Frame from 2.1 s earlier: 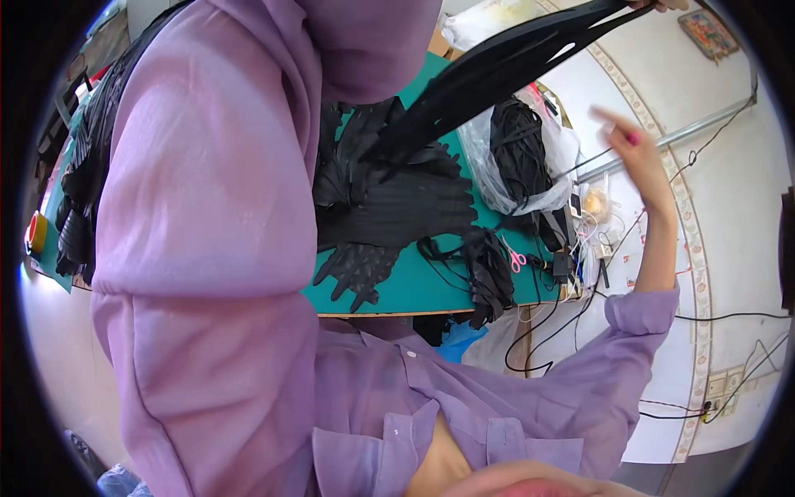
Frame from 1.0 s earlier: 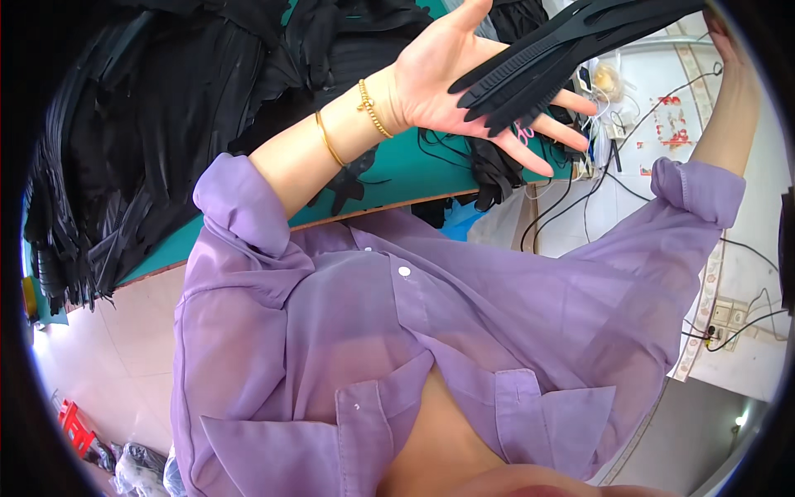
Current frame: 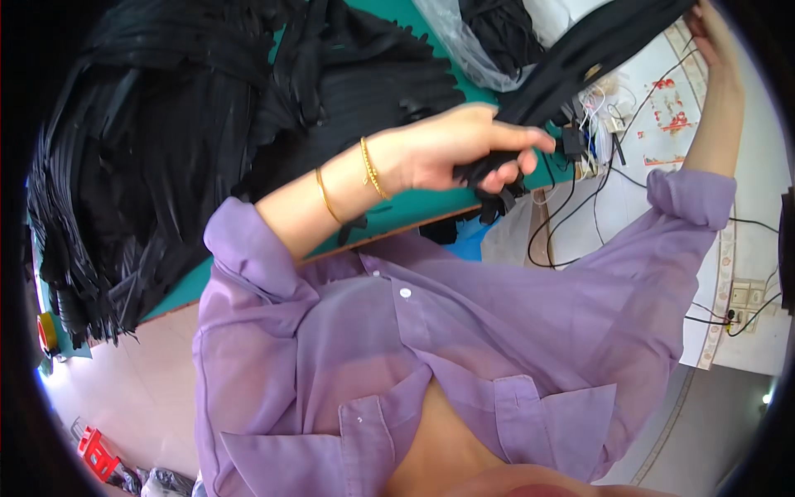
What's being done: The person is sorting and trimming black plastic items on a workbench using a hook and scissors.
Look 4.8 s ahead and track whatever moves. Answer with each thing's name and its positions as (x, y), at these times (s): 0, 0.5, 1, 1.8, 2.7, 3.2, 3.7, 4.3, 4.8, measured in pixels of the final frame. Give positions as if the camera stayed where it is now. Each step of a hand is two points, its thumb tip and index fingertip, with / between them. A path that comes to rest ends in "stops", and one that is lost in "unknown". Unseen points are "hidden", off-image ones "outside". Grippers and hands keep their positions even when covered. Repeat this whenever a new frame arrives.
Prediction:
bundle of black strips: (584, 56) (514, 20) (467, 52) (464, 58) (471, 65) stops
pink scissors: (518, 141) (518, 141) (518, 141) (516, 145) (508, 107) (504, 104) (504, 104) (517, 105) (520, 100)
left hand: (535, 132)/(549, 150) (515, 36)/(533, 47) (473, 37)/(498, 61) (483, 66)/(491, 68) (483, 68)/(488, 70) (485, 69)/(488, 70) (484, 69)/(488, 69) (496, 69)/(496, 72) (498, 72)/(498, 75)

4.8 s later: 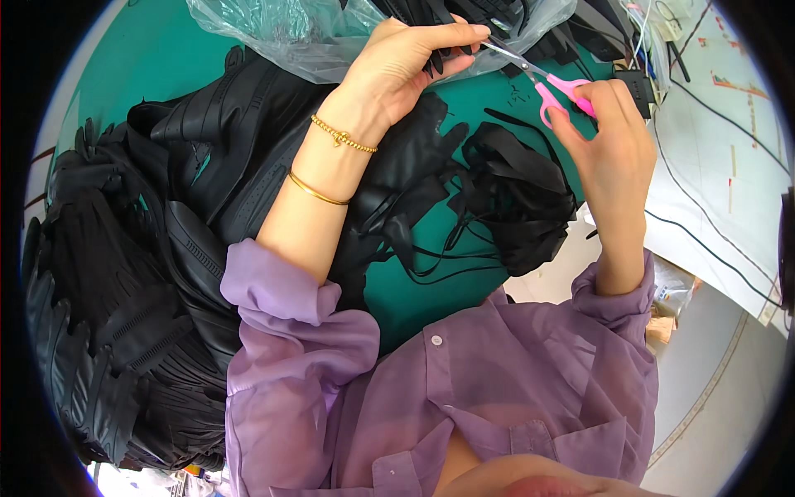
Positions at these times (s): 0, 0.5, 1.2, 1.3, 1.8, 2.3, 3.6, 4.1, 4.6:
bundle of black strips: (429, 11) (427, 11) (428, 12) (429, 4) outside outside outside stops
pink scissors: (544, 80) (546, 79) (587, 72) (584, 84) (552, 110) stops
pink hook tool: hidden hidden hidden hidden outside outside hidden hidden (525, 196)
clump of black scraps: (518, 199) (518, 199) (518, 199) (518, 199) (518, 199) (518, 199) (518, 199) (518, 199) (488, 169)
left hand: (480, 32)/(482, 33) (476, 28)/(479, 32) (474, 33)/(477, 33) (473, 30)/(476, 28) (474, 26)/(484, 20) (480, 84)/(476, 55) unknown
right hand: (563, 110)/(583, 97) (565, 105)/(585, 96) (587, 99)/(606, 94) (597, 100)/(614, 97) outside outside unknown

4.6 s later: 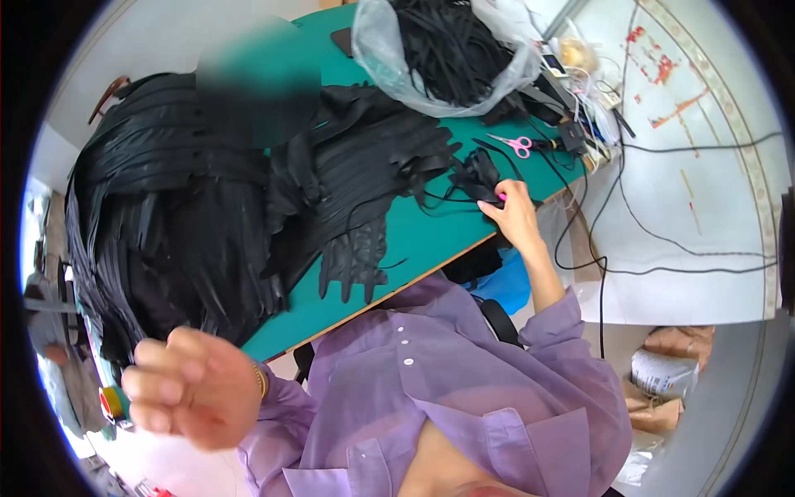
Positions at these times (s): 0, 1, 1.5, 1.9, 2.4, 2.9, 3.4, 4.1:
pink hook tool: (502, 196) (546, 234) (553, 197) (515, 254) (504, 242) (486, 223) (458, 193) hidden
clump of black scraps: (478, 178) (479, 263) (479, 263) (479, 263) (479, 263) (479, 263) (479, 263) hidden
ragged black scrap piece: (420, 171) (488, 223) hidden hidden hidden hidden hidden hidden
single black strip: (499, 153) (499, 153) (559, 196) (520, 205) hidden hidden hidden hidden
black sheet of joined strips: (304, 149) (304, 149) (304, 149) (304, 149) (304, 149) (304, 149) (306, 124) (298, 91)
left hand: (195, 431)/(175, 422) (405, 232)/(408, 227) (555, 205)/(555, 193) (480, 223)/(479, 210) (324, 242)/(326, 235) (306, 183)/(302, 181) (288, 127)/(279, 127) (206, 52)/(220, 39)
right hand: (487, 211)/(505, 192) (530, 230)/(537, 242) (546, 199)/(550, 199) (512, 268)/(518, 264) (477, 290)/(485, 291) (498, 264)/(506, 282) (436, 188)/(426, 206) (375, 168)/(368, 198)

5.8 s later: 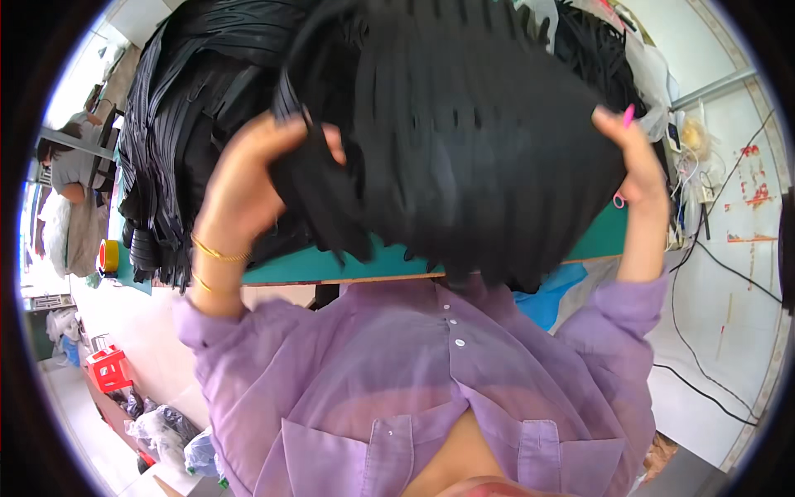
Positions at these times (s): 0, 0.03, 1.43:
pink hook tool: (629, 116) (617, 140) (365, 54)
black sheet of joined strips: (453, 143) (456, 165) (408, 201)
left hand: (285, 84)/(310, 76) (308, 142)/(325, 134) (334, 219)/(346, 221)
right hand: (622, 95)/(603, 89) (600, 130)/(585, 129) (359, 65)/(360, 61)

